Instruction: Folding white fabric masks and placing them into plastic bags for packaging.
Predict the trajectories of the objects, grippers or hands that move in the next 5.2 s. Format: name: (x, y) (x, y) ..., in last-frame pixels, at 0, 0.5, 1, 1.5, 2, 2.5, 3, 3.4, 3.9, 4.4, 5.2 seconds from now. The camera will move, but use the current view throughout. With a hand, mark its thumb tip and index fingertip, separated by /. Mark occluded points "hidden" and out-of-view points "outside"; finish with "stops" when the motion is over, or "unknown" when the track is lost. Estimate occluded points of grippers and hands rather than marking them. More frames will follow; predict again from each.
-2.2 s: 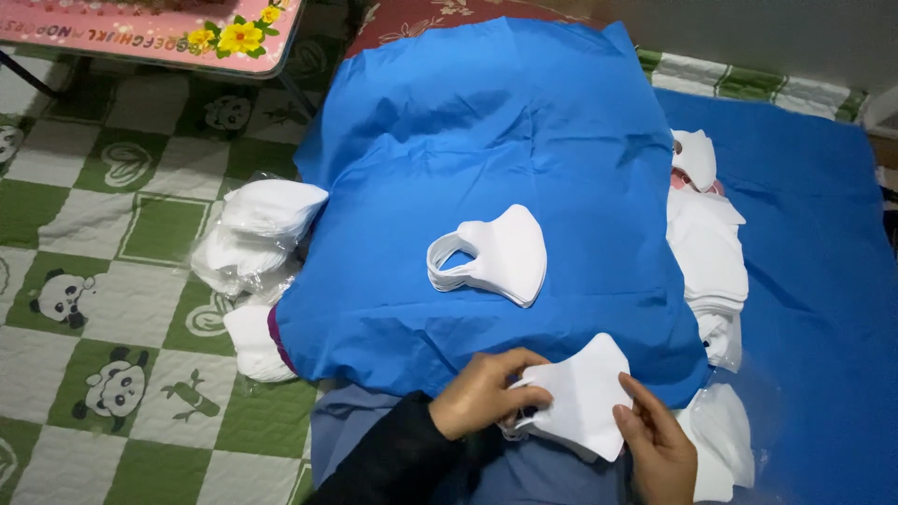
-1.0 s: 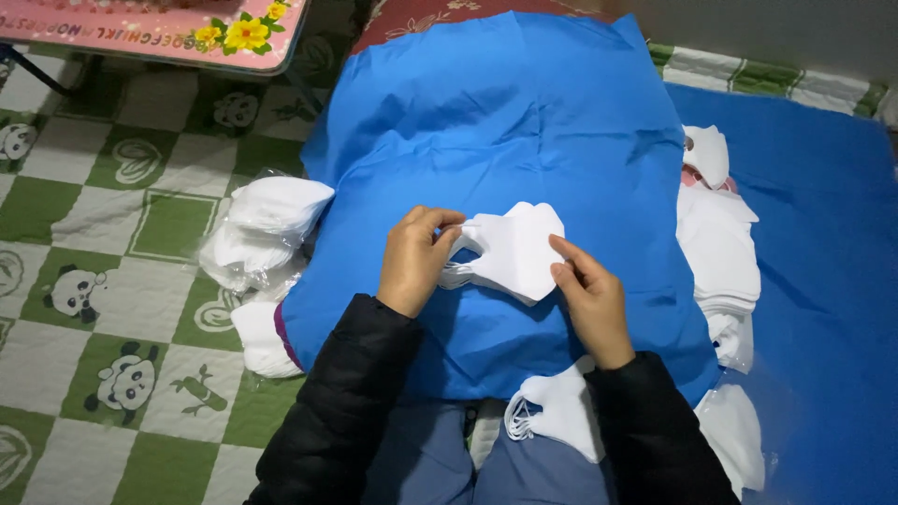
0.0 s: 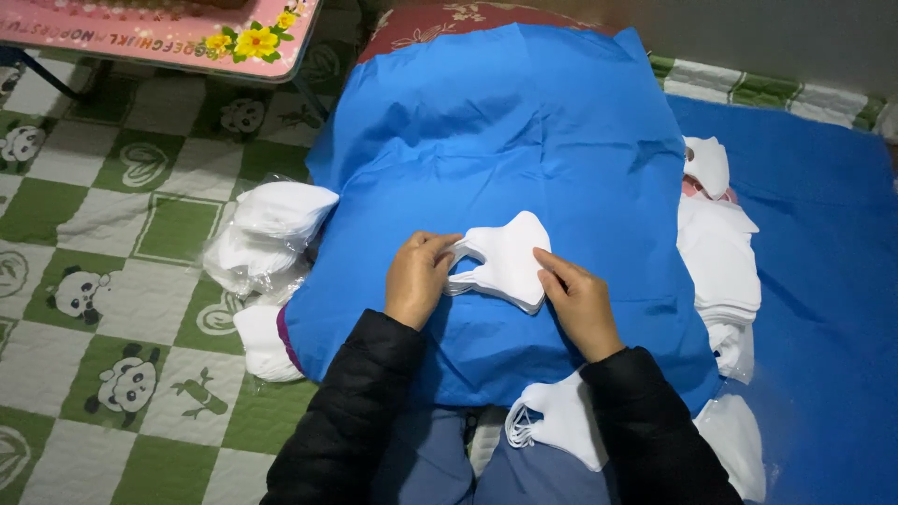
white fabric mask: (567, 415) (567, 415) (567, 415) (586, 428) (580, 430) (585, 432) (553, 329) (532, 273) (514, 254) stops
left hand: (450, 261)/(459, 239) (480, 329)/(481, 316) (560, 424)/(566, 380) (555, 402)/(560, 388) (560, 408)/(561, 405) (569, 431)/(566, 427) (541, 309)/(537, 273) (461, 254)/(466, 235) (454, 247)/(458, 229) (450, 255)/(453, 233) (557, 445)/(566, 397)
right hand: (542, 273)/(535, 248) (614, 341)/(621, 308) (616, 444)/(628, 412) (611, 448)/(623, 400) (594, 446)/(610, 405) (600, 449)/(622, 408) (590, 344)/(592, 316) (577, 284)/(589, 247) (555, 259)/(553, 236) (550, 268)/(536, 244) (619, 386)/(628, 355)

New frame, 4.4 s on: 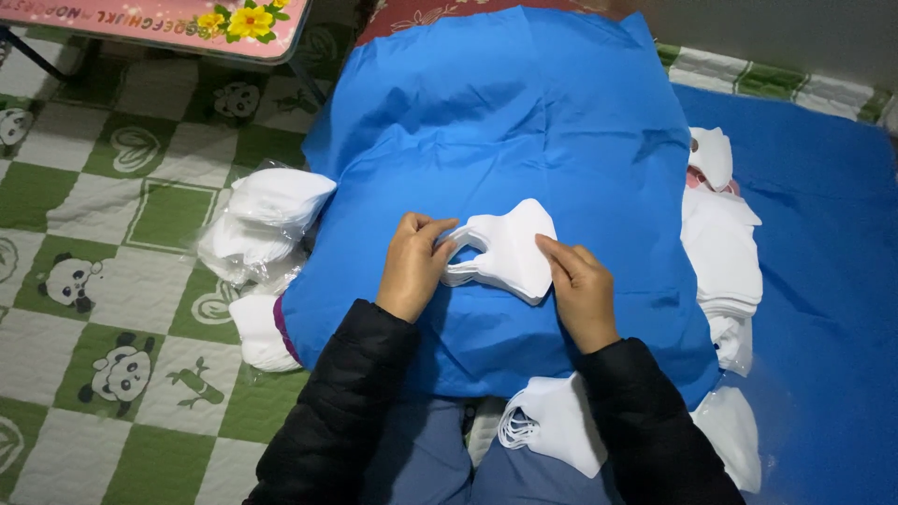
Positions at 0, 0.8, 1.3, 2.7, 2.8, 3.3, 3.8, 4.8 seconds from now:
white fabric mask: (564, 421) (564, 421) (582, 435) (583, 435) (583, 435) (582, 434) (578, 426) (514, 240)
left hand: (451, 245)/(454, 223) (557, 436)/(566, 389) (557, 440)/(569, 393) (568, 422)/(561, 421) (567, 419)/(568, 413) (566, 425)/(560, 423) (562, 411)/(554, 405) (451, 232)/(458, 215)
right hand: (552, 259)/(539, 234) (619, 378)/(630, 347) (597, 446)/(621, 406) (599, 441)/(611, 419) (600, 439)/(611, 412) (606, 438)/(608, 414) (610, 446)/(610, 428) (552, 243)/(550, 218)

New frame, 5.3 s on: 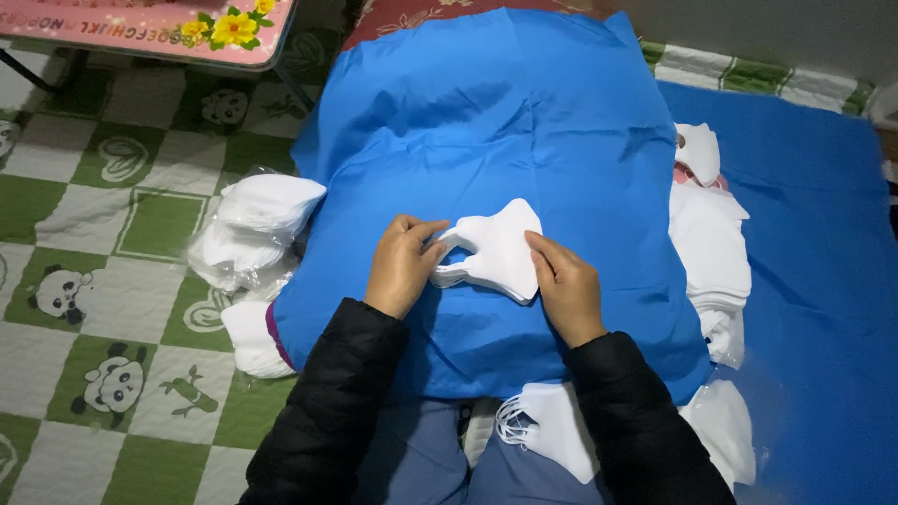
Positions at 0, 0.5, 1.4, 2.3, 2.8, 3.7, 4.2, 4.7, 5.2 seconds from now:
white fabric mask: (557, 426) (557, 426) (578, 436) (575, 436) (582, 437) (544, 304) (498, 258) (492, 258) (500, 267)
left hand: (441, 249)/(445, 226) (474, 304)/(464, 287) (557, 416)/(559, 408) (558, 416)/(551, 415) (566, 420)/(558, 418) (470, 265)/(470, 248) (447, 250)/(450, 226) (448, 255)/(450, 234) (453, 250)/(426, 219)
right hand: (536, 254)/(528, 232) (590, 300)/(588, 273) (593, 439)/(603, 409) (586, 438)/(605, 406) (612, 434)/(614, 412) (579, 310)/(590, 271) (546, 264)/(543, 241) (540, 265)/(534, 242) (550, 272)/(552, 242)

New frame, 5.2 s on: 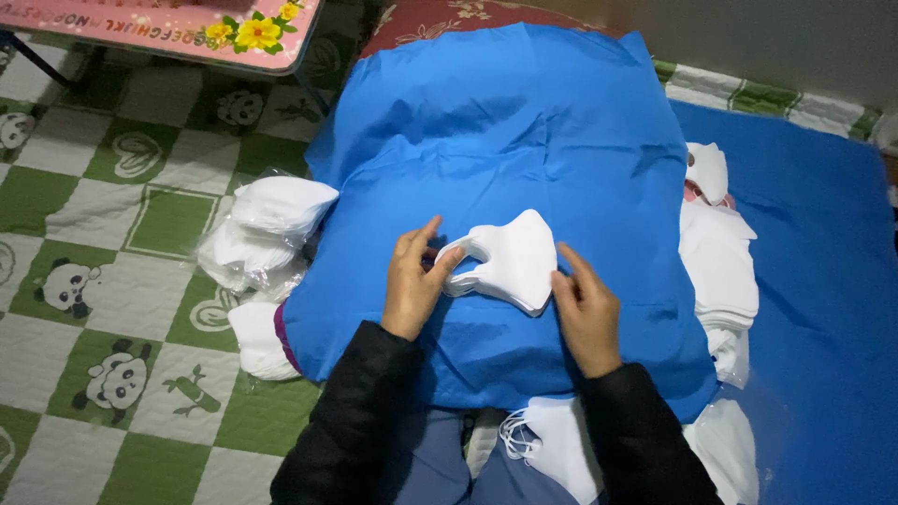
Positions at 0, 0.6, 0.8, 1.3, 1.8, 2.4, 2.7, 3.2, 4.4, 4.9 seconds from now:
white fabric mask: (560, 445) (560, 445) (578, 450) (586, 451) (579, 435) (577, 362) (554, 287) (523, 257) stops
left hand: (463, 252)/(438, 220) (550, 445)/(559, 411) (551, 433)/(551, 431) (558, 447)/(555, 439) (540, 411)/(536, 405) (507, 338)/(517, 321) (482, 260)/(489, 242) (459, 242)/(463, 226) (460, 262)/(434, 224) (553, 454)/(561, 413)
right hand: (558, 277)/(561, 248) (618, 425)/(632, 395) (600, 442)/(609, 414) (602, 451)/(616, 413) (605, 452)/(614, 414) (610, 390)/(634, 342) (594, 305)/(611, 264) (561, 270)/(568, 239) (616, 284)/(621, 251) (608, 420)/(610, 391)

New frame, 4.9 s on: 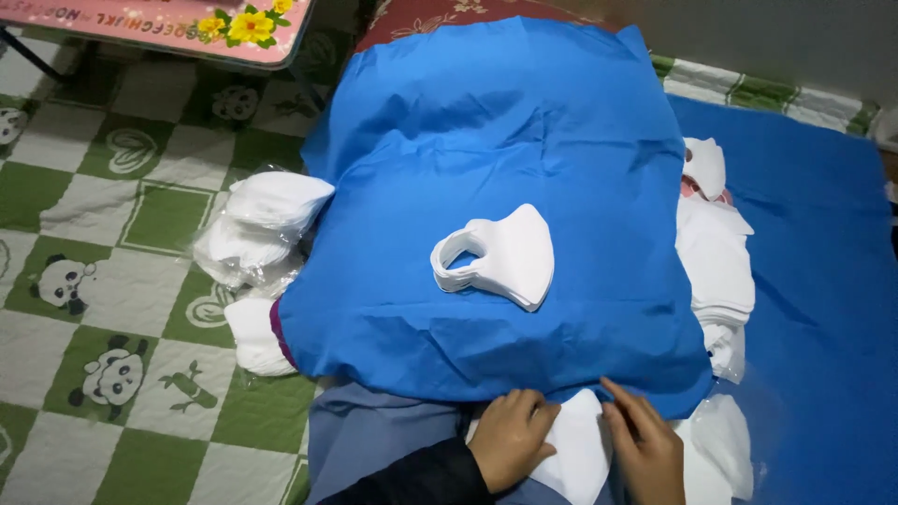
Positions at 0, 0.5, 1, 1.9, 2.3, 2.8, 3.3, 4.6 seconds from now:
white fabric mask: (575, 445) (581, 445) (564, 419) (515, 255) (512, 255) hidden hidden hidden
stack of white fabric masks: (508, 261) (508, 261) (508, 261) (508, 261) (509, 264) (528, 268) (536, 297) (528, 297)
left hand: (549, 449)/(558, 408) (562, 442)/(553, 440) (538, 401)/(535, 398) (475, 230)/(478, 220) (482, 238)/(465, 206) (521, 297)/(496, 208) (532, 324)/(529, 265) (534, 296)/(534, 286)
right hand: (605, 414)/(607, 386) (597, 440)/(624, 395) (597, 431)/(609, 398) (556, 255)/(559, 227) (550, 250)/(586, 222) (537, 295)/(577, 233) (555, 324)/(615, 265) (571, 323)/(598, 258)

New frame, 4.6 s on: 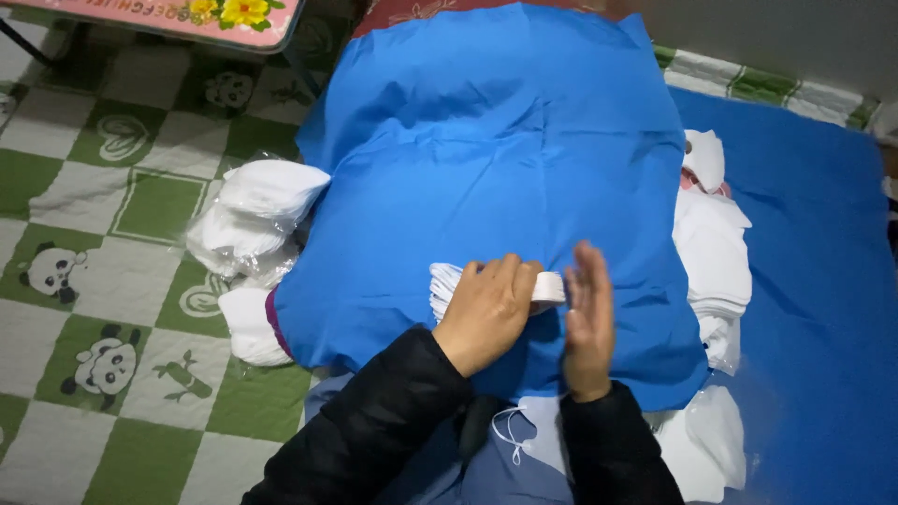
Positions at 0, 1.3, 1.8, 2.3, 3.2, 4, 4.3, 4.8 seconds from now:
stack of white fabric masks: (525, 288) (517, 300) (517, 302) (520, 299) (520, 299) (511, 298) (507, 302) (471, 318)
clear plastic bag: hidden hidden hidden (833, 415) (571, 299) (473, 201) (470, 196) (503, 214)
left hand: (531, 286)/(531, 276) (480, 284)/(467, 286) (483, 290)/(467, 289) (519, 303)/(489, 240) (496, 298)/(501, 244) (428, 232)/(437, 224) (450, 235)/(457, 207) (475, 228)/(469, 216)

